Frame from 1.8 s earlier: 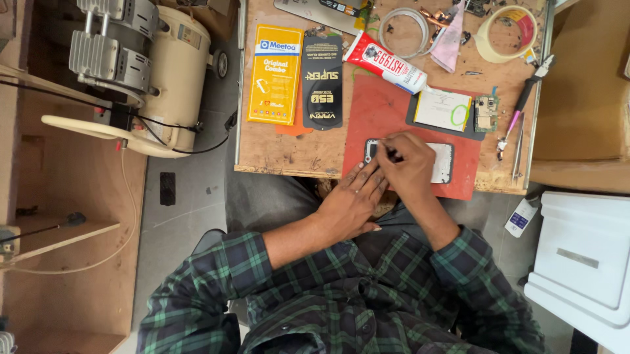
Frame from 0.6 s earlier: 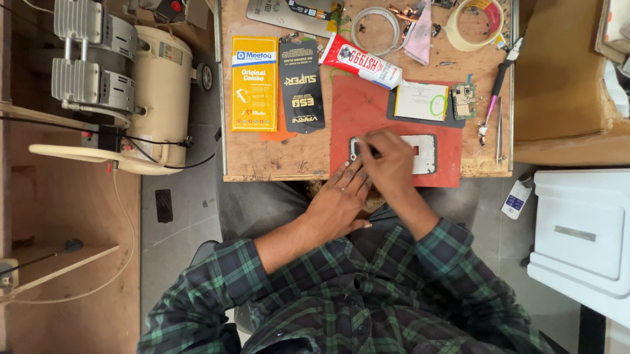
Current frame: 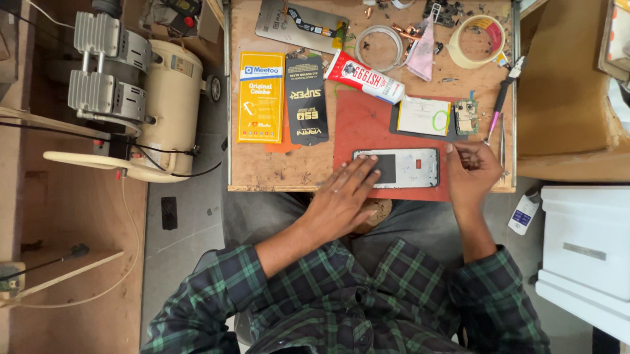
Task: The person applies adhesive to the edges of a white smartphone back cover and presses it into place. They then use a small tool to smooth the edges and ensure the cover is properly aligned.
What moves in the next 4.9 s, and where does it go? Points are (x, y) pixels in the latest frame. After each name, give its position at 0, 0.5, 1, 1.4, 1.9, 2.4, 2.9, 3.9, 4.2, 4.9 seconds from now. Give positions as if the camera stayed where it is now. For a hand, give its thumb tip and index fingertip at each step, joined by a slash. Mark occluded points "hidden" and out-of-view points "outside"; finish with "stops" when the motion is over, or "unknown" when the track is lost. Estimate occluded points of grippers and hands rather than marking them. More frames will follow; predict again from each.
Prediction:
white smartphone cover frame: (396, 168) (396, 184) (417, 195) (394, 174) (399, 165) (395, 164) (403, 160) stops
small thin metal scraping tool: (467, 153) (462, 169) (475, 164) (471, 152) (475, 149) (443, 151) (411, 152) (440, 155) hidden hidden
left hand: (372, 214)/(376, 171) (372, 213)/(365, 166) (380, 231)/(366, 189) (367, 202)/(358, 166) (371, 191)/(364, 155) (369, 193)/(355, 147) (374, 187)/(363, 142) stops
right hand: (451, 146)/(455, 147) (452, 165)/(458, 163) (462, 158)/(464, 160) (463, 151)/(468, 147) (472, 141)/(469, 140) (418, 155)/(415, 151) (398, 144)/(402, 142) (434, 148)/(433, 144) (381, 153)/(382, 153) (393, 149)/(398, 153)

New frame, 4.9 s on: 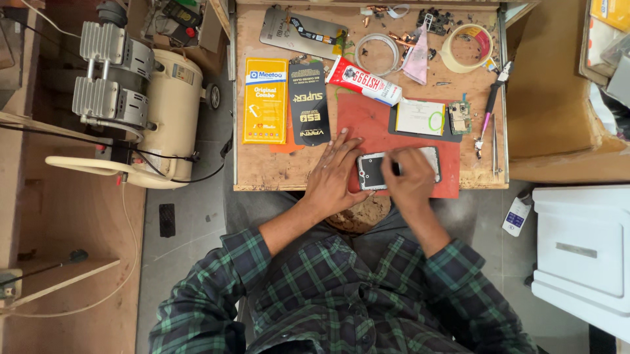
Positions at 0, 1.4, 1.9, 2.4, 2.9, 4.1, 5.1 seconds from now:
white smartphone cover frame: (399, 168) (433, 184) (442, 201) (418, 179) (367, 152) (367, 157) (365, 159)
small thin metal scraping tool: hidden hidden hidden hidden (433, 155) (366, 136) (363, 144)
left hand: (367, 194)/(362, 151) (394, 226)/(379, 173) (388, 262)/(339, 210) (385, 209)/(374, 157) (359, 133)/(372, 113) (329, 123)/(361, 125) (333, 125)/(368, 123)
right hand: (388, 154)/(393, 158) (486, 139)/(493, 147) (528, 178)/(472, 158) (448, 161)/(446, 152) (424, 151)/(424, 136) (354, 135)/(356, 128) (353, 139)/(357, 134)

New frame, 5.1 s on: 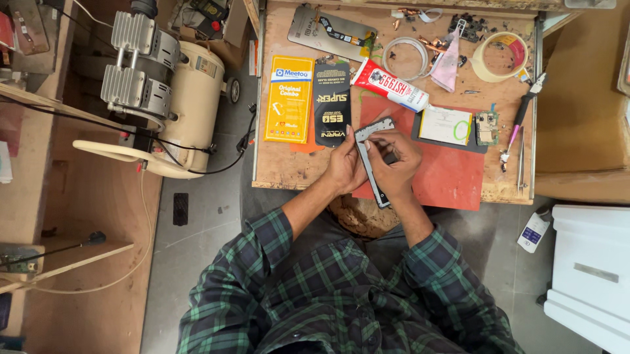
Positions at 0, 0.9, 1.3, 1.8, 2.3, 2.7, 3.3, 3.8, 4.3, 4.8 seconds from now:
left hand: (349, 126)/(385, 126) (349, 126)/(385, 122) (349, 127)/(383, 125) (348, 128)/(380, 133) (348, 130)/(379, 131) (348, 131)/(377, 131) (350, 131)/(379, 131) (349, 131)/(376, 132) stops
right hand: (369, 141)/(374, 136) (371, 134)/(375, 130) (369, 134)/(372, 132) (364, 140)/(365, 136) (364, 135)/(370, 133) (364, 131)/(369, 127) (363, 138)/(366, 134) (360, 138)/(365, 138) (366, 132)/(373, 134) (367, 149)/(362, 146)

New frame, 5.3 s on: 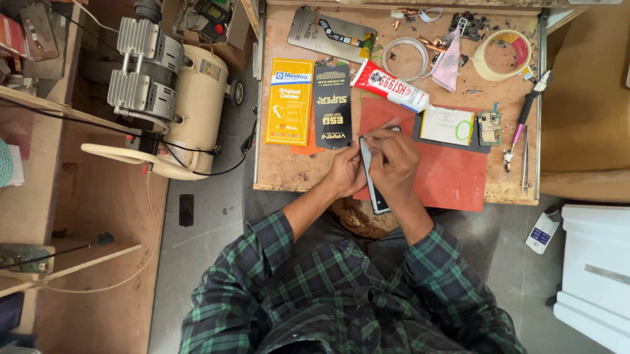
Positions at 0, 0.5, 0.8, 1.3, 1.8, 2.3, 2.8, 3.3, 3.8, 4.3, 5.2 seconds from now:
small thin metal scraping tool: hidden hidden hidden hidden (400, 137) (390, 142) (375, 151) (412, 138) (411, 137) (389, 146) (406, 138)
left hand: (355, 134)/(382, 136) (354, 130)/(389, 127) (357, 136)/(384, 133) (348, 126)/(392, 120) (383, 154)/(389, 133) (384, 162)/(387, 127) (390, 167)/(393, 124) (390, 168)/(392, 126) (390, 168)/(391, 128) (383, 167)/(389, 138) (386, 169)/(391, 130)
right hand: (374, 144)/(371, 142) (370, 161)/(369, 159) (370, 152)/(365, 150) (367, 187)/(367, 180) (389, 131)/(393, 127) (381, 135)/(387, 133) (375, 139)/(380, 140) (400, 131)/(407, 130) (401, 130)/(407, 130) (382, 136)/(388, 134) (394, 130)/(401, 130)

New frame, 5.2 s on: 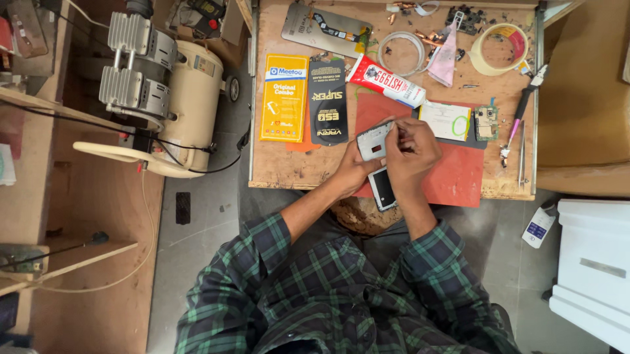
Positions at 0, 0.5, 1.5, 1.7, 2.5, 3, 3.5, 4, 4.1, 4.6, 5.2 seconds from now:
small thin metal scraping tool: (403, 134) (403, 134) (398, 135) (392, 137) (381, 142) (380, 143) (379, 142) (381, 141) (380, 141) (386, 136) (392, 136)
right hand: (391, 126)/(398, 126) (394, 127)/(399, 128) (387, 127)/(393, 123) (381, 128)/(387, 125) (370, 134)/(371, 128) (371, 137)/(372, 131) (370, 136)/(373, 129) (370, 135)/(374, 128) (370, 137)/(373, 130) (376, 130)/(382, 127) (381, 129)/(382, 125)

